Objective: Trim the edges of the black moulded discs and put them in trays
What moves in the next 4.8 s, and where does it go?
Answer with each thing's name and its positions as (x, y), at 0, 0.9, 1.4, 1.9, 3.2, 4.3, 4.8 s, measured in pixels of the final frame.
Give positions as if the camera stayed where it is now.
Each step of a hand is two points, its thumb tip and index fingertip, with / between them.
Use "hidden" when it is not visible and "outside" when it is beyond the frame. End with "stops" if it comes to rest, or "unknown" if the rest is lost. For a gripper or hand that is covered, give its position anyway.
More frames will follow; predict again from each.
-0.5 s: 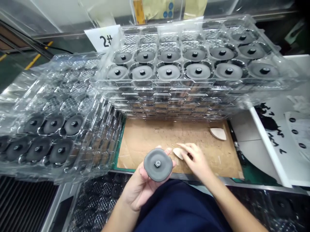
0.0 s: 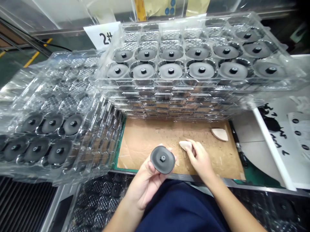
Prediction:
black moulded disc: (163, 160) (167, 161) (179, 164) (180, 175) (170, 162) (176, 164) (168, 161)
cream wedge-shaped sponge: (186, 146) (172, 175) (189, 159) (175, 152) (180, 175) (211, 158) (176, 170)
left hand: (154, 161)/(162, 146) (172, 162)/(169, 146) (178, 167)/(176, 151) (175, 170)/(184, 163) (171, 166)/(170, 145) (181, 168)/(176, 145) (176, 163)/(171, 145)
right hand: (187, 149)/(183, 142) (171, 168)/(161, 167) (193, 163)/(182, 159) (186, 152)/(172, 150) (181, 170)/(170, 166) (212, 153)/(206, 146) (174, 165)/(163, 161)

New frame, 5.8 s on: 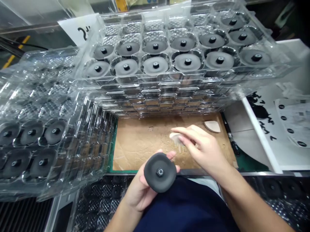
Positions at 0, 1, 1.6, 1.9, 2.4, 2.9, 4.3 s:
black moulded disc: (160, 173) (164, 171) (148, 160) (143, 153) (147, 148) (150, 148) (154, 158)
cream wedge-shaped sponge: (177, 139) hidden (174, 167) (176, 149) (177, 157) (175, 159) (169, 152)
left hand: (156, 174)/(164, 153) (164, 170)/(166, 152) (136, 166)/(149, 144) (130, 156)/(142, 142) (134, 148)/(146, 140) (137, 148)/(150, 140) (149, 173)/(150, 141)
right hand: (180, 141)/(170, 136) (168, 159)/(149, 164) (165, 161)/(163, 159) (170, 147)/(167, 144) (172, 154)/(169, 152) (170, 155)/(167, 153) (172, 162)/(157, 153)

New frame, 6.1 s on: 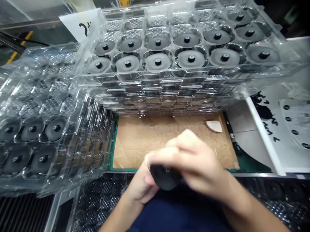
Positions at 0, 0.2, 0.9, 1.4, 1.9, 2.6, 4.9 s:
black moulded disc: (161, 168) (160, 165) (167, 160) (172, 167) (153, 192) hidden hidden
cream wedge-shaped sponge: (171, 147) (179, 140) (176, 144) (174, 147) stops
right hand: (171, 156)/(155, 159) (177, 136)/(172, 133) (181, 151)/(174, 151) (181, 172)/(182, 164) (166, 176)/(164, 167) (158, 171)/(156, 161) unknown

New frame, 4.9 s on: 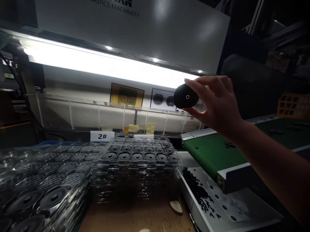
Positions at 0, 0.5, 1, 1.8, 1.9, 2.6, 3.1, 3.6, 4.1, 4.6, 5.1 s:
black moulded disc: (186, 96) (143, 231) outside (133, 208) (132, 210) (142, 213) (142, 211) (134, 211) (133, 215) (137, 217) (138, 214)
black moulded disc: (186, 96) (143, 231) outside (133, 208) (132, 210) (142, 213) (142, 211) (134, 211) (133, 215) (137, 217) (138, 214)
cream wedge-shaped sponge: (144, 230) (144, 230) (144, 230) (131, 203) (131, 206) (136, 204) (152, 217) outside outside (138, 205) (139, 215)
right hand: (184, 104)/(184, 81) outside/(135, 206) outside (136, 200)/(130, 196) (134, 203)/(128, 202) (144, 198)/(135, 204) (152, 210)/(148, 210) outside/(147, 229) outside (139, 203)/(133, 204) (140, 207)/(134, 206)

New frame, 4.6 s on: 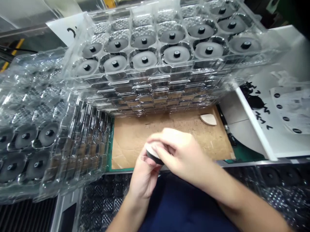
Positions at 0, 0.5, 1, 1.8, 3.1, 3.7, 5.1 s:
black moulded disc: (156, 157) (155, 157) (160, 153) (150, 142) (154, 146) (158, 149) (161, 160)
black moulded disc: (156, 157) (155, 157) (160, 153) (150, 142) (154, 146) (158, 149) (161, 160)
cream wedge-shaped sponge: (154, 149) (159, 169) (179, 152) (178, 152) (183, 159) (182, 154) (163, 148)
left hand: (159, 156)/(156, 143) (161, 163)/(155, 142) (156, 163)/(154, 137) (145, 146)/(141, 131) (151, 149)/(148, 131) (157, 153)/(151, 135) (163, 161)/(163, 144)
right hand: (154, 150)/(145, 150) (157, 159)/(146, 157) (179, 157)/(168, 154) (179, 148)/(174, 148) (180, 158)/(172, 157) (180, 155)/(169, 151) (177, 149)/(165, 154)

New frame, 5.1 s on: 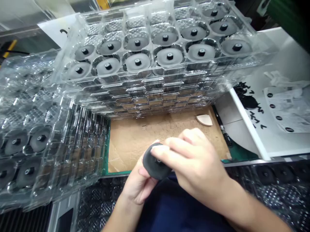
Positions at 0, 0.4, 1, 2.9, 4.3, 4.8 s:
black moulded disc: (157, 162) (160, 167) (154, 148) (169, 170) (150, 159) (153, 152)
black moulded disc: (157, 162) (160, 167) (154, 148) (169, 170) (150, 159) (153, 152)
cream wedge-shaped sponge: (156, 151) (143, 155) (176, 153) hidden (170, 148) (178, 153)
left hand: (158, 163)/(159, 146) (154, 163)/(162, 150) (148, 150)/(152, 138) (168, 171)/(169, 146) (154, 159)/(148, 140) (141, 155)/(152, 139)
right hand: (171, 152)/(160, 156) (161, 150)/(146, 157) (177, 158)/(173, 150) (173, 146)/(157, 148) (170, 153)/(156, 147) (180, 149)/(176, 146)

